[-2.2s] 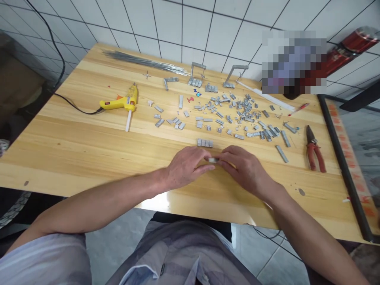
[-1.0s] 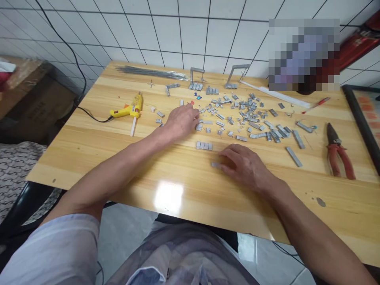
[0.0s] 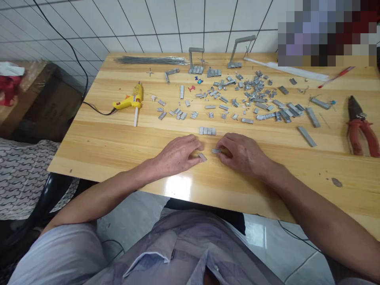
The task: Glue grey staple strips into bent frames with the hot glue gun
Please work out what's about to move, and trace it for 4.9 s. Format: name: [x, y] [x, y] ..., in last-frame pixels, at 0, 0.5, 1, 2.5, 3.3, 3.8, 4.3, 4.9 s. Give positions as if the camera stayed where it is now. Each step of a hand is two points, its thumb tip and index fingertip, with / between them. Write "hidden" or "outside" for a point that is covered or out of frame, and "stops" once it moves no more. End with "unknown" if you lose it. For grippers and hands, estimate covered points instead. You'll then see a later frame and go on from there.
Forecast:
flat grey staple strip: [202, 157] [204, 152] [202, 154] [205, 153] [204, 152] [205, 149] [209, 148] [210, 149]
left hand: [201, 158]/[201, 152] [205, 155]/[203, 152] [203, 155]/[203, 155] [207, 153]/[207, 154] [206, 152]/[207, 153] [207, 151]/[208, 150] stops
right hand: [222, 151]/[219, 151] [221, 152]/[216, 153] [219, 152]/[215, 154] [218, 152]/[214, 154] [218, 150]/[214, 152] [218, 150]/[214, 151] [215, 152]/[212, 149] [217, 149]/[212, 147]

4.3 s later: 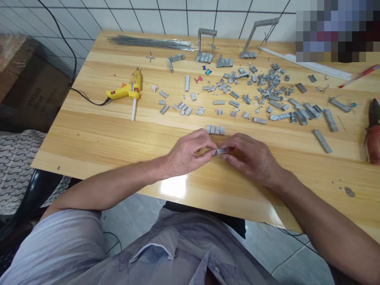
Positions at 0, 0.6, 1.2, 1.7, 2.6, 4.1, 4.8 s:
short grey staple strip: [223, 150] [225, 150] [225, 147] [224, 151] [223, 153] [220, 154] [229, 141]
left hand: [215, 149]/[217, 153] [216, 152]/[218, 150] [218, 152]/[217, 150] [223, 157]/[216, 154] [214, 157]/[211, 152] [214, 154]/[212, 155] [202, 137]/[203, 131]
right hand: [224, 155]/[221, 151] [227, 152]/[221, 150] [225, 150]/[227, 143] [223, 153]/[221, 151] [227, 152]/[222, 153] [225, 153]/[221, 155] [232, 146]/[230, 142]

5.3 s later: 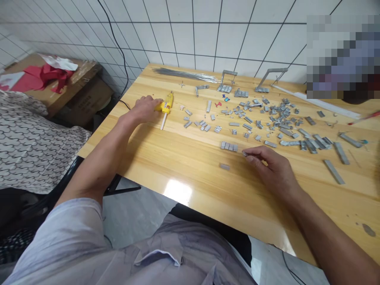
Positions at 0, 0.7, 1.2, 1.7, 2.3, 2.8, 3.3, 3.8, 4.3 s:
yellow hot glue gun: [167, 105] [211, 131] [207, 149] [207, 154] stops
short grey staple strip: [245, 154] [259, 144] [251, 146] [244, 152] stops
left hand: [160, 113]/[160, 104] [205, 131]/[208, 127] [209, 149]/[210, 150] [209, 156]/[207, 156] [212, 158]/[205, 159] stops
right hand: [247, 157]/[243, 153] [259, 146]/[256, 144] [253, 149]/[250, 146] [248, 154]/[244, 151] stops

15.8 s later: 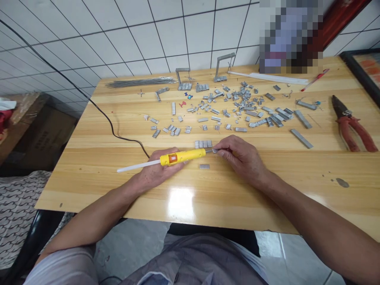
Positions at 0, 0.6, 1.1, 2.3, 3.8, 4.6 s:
yellow hot glue gun: [179, 157] [180, 156] [179, 156] [179, 157] [179, 158] [113, 103]
left hand: [186, 162]/[180, 165] [185, 161]/[182, 163] [185, 161]/[182, 162] [185, 161]/[182, 163] [186, 163]/[179, 165] [119, 115]/[119, 111]

